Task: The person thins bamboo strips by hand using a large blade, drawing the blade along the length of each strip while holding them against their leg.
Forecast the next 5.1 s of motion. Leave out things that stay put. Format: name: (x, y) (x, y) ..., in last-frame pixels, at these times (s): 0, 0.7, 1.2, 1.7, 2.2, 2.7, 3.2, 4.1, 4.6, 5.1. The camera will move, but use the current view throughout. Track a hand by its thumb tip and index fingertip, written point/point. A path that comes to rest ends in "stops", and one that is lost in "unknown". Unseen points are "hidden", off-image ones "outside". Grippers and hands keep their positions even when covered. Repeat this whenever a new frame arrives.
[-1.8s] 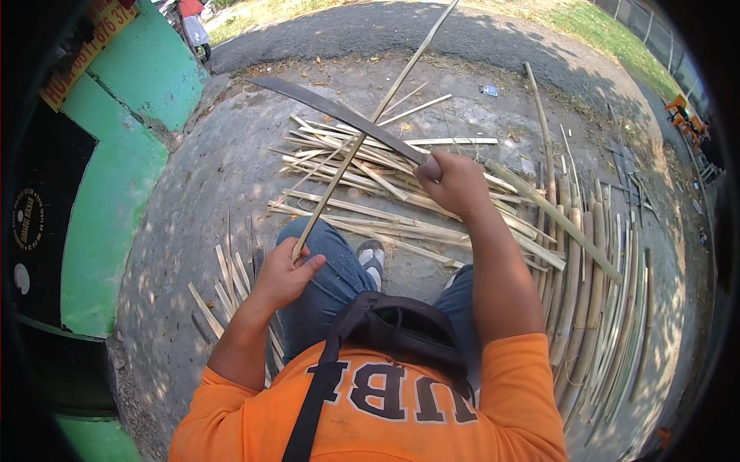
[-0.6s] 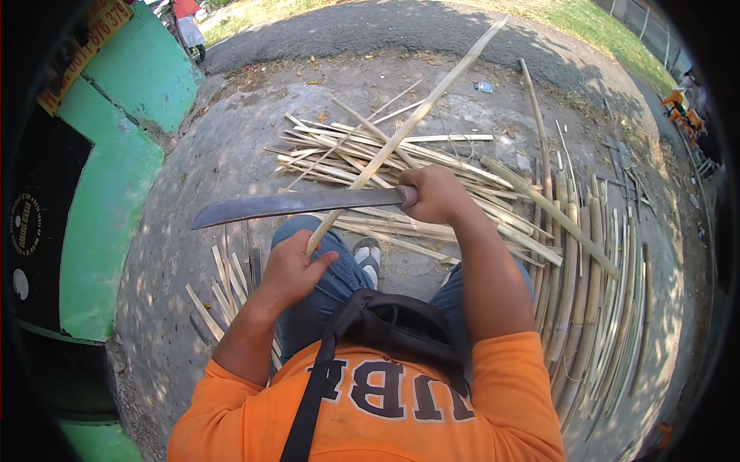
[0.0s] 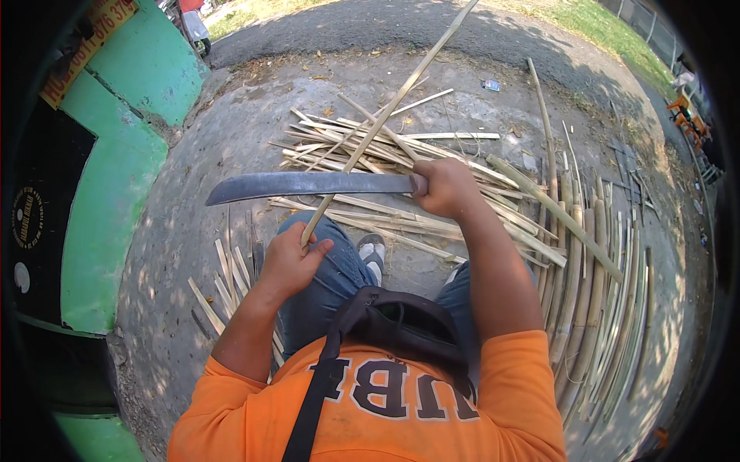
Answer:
machete with wooden handle: (324, 182) (308, 201) (307, 204) (315, 182) (344, 128) (398, 73) (408, 79) (317, 170) (325, 137) (326, 139)
long pale bamboo strip: (383, 118) (405, 129) (405, 135) (397, 134) (390, 135) (382, 132) (391, 143) (400, 127) (396, 116) (404, 113)
left hand: (334, 243)/(313, 242) (340, 242)/(319, 240) (338, 249)/(318, 247) (331, 253)/(313, 252) (321, 261)/(303, 260) (303, 270)/(286, 269) (304, 279)/(286, 275) (318, 263)/(298, 259) (320, 257)/(301, 253) (317, 256)/(301, 250)
right hand: (421, 182)/(422, 178) (401, 186)/(407, 185) (402, 191)/(408, 188) (414, 176)/(419, 175) (437, 158)/(440, 156) (453, 149)/(459, 147) (456, 150)/(460, 148) (413, 181)/(415, 177) stops

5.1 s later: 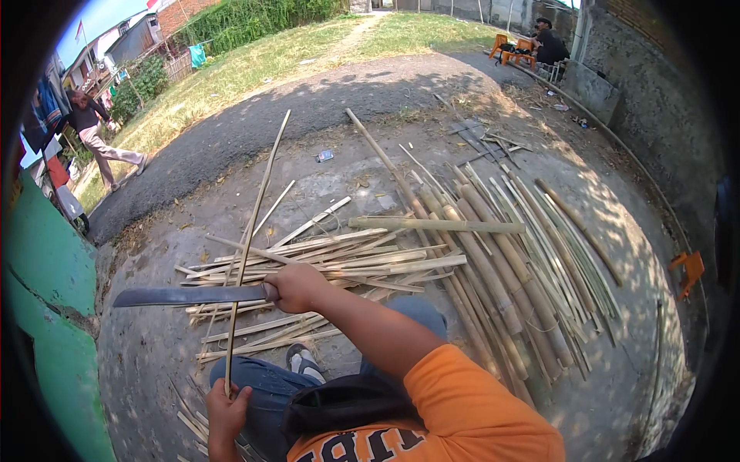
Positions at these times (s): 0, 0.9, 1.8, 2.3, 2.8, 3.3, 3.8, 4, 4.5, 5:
machete with wooden handle: (202, 296) (200, 309) (236, 188) (237, 200) (204, 233) (227, 223) (299, 158) (307, 156) (281, 190) (293, 181)
long pale bamboo strip: (249, 240) (240, 239) (247, 252) (267, 273) (229, 259) (236, 271) (251, 296) (247, 292) (238, 318) (249, 305)
left hand: (251, 389)/(237, 392) (249, 384)/(233, 387) (241, 389)/(235, 400) (254, 410)/(250, 419) (230, 411)/(227, 419) (224, 411)/(218, 415) (243, 442)/(241, 448) (247, 444)/(244, 449) (242, 434)/(233, 438) (247, 403)/(228, 404)
right hand: (282, 290)/(281, 284) (277, 292)/(277, 286) (304, 239)/(308, 234) (301, 245)/(304, 242) (290, 253)/(291, 251) (300, 242)/(303, 243) (306, 230)/(304, 228) (295, 231)/(290, 225) (266, 240)/(260, 238) (270, 253)/(264, 231)

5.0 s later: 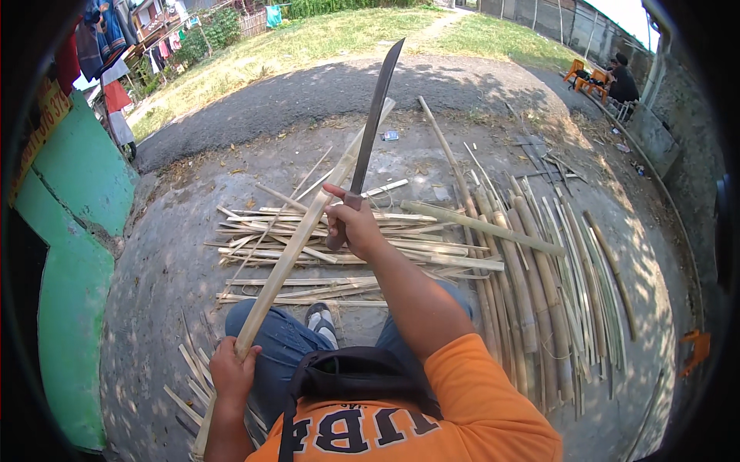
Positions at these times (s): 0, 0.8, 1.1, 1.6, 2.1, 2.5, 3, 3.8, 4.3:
machete with wooden handle: (367, 144) (344, 153) (331, 153) (270, 190) (240, 272) (243, 273) (259, 227) (259, 237) (284, 211)
long pale bamboo strip: (291, 252) (302, 240) (297, 246) (270, 210) (269, 223) (282, 223) (288, 224) (292, 223) (301, 232)
left hand: (260, 346)/(240, 343) (260, 377)/(257, 365) (270, 388)/(263, 389) (262, 346)/(248, 351) (274, 331)/(254, 338) (279, 335)/(256, 338) stops
right hand: (328, 205)/(326, 185) (313, 225)/(297, 207) (307, 233)/(291, 219) (319, 249)/(331, 244) (314, 267)/(313, 265) (315, 265)/(317, 264) (326, 250)/(327, 247) (332, 246)/(334, 245) (348, 232)/(349, 228)

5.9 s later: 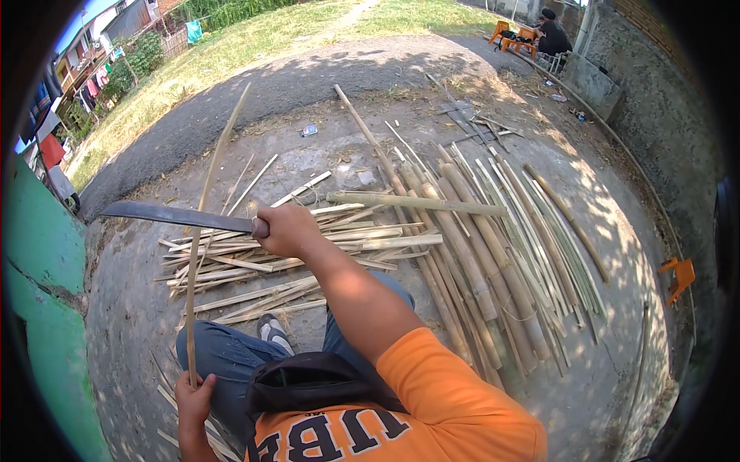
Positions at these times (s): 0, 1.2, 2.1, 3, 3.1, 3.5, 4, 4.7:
machete with wooden handle: (191, 218) (196, 291) (195, 258) (187, 267) (187, 268) (187, 285) (192, 252) (192, 296)
long pale bamboo strip: (197, 231) (209, 255) (197, 260) (186, 250) (186, 258) (190, 266) (199, 268) (205, 265)
right hand: (264, 227)/(269, 225) (242, 281)/(253, 259) (248, 261)/(260, 244) (246, 278)/(251, 264) (250, 273)/(252, 260) (253, 272)/(252, 264) (260, 251)/(257, 243) (254, 271)/(252, 265)

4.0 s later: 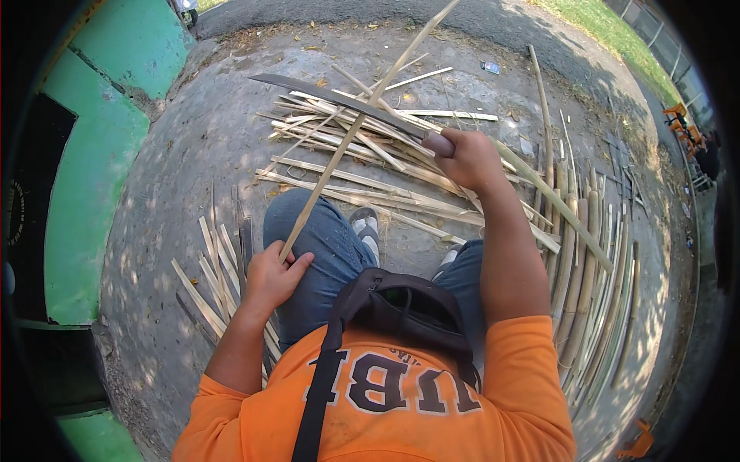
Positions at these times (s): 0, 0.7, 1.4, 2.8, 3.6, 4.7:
machete with wooden handle: (358, 106) (330, 152) (356, 102) (369, 85) (397, 72) (325, 143)
long pale bamboo strip: (355, 127) (365, 129) (360, 116) (355, 108) (354, 101) (348, 116)
right hand: (442, 154)/(442, 143) (424, 170)/(425, 162) (437, 143)/(445, 138) (460, 126)/(469, 127) (476, 129)/(480, 125) (418, 164)/(421, 153)

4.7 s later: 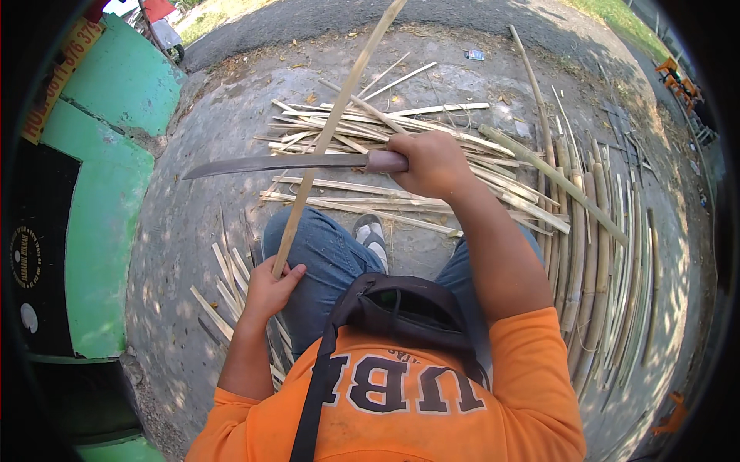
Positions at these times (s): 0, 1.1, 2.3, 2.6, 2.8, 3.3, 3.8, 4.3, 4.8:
machete with wooden handle: (305, 161) (289, 183) (289, 184) (308, 150) (300, 173) (292, 172) (283, 189) (287, 180) (290, 171)
long pale bamboo strip: (328, 131) (323, 153) (325, 151) (334, 147) (329, 151) (319, 153) (316, 153) (318, 153) (321, 151)
right hand: (398, 166)/(400, 154) (376, 182)/(379, 176) (380, 177)/(380, 171) (399, 164)/(399, 158) (391, 174)/(394, 169) (387, 180)/(387, 173) (371, 183)/(377, 178) (380, 183)/(379, 177) (385, 175)/(387, 170)

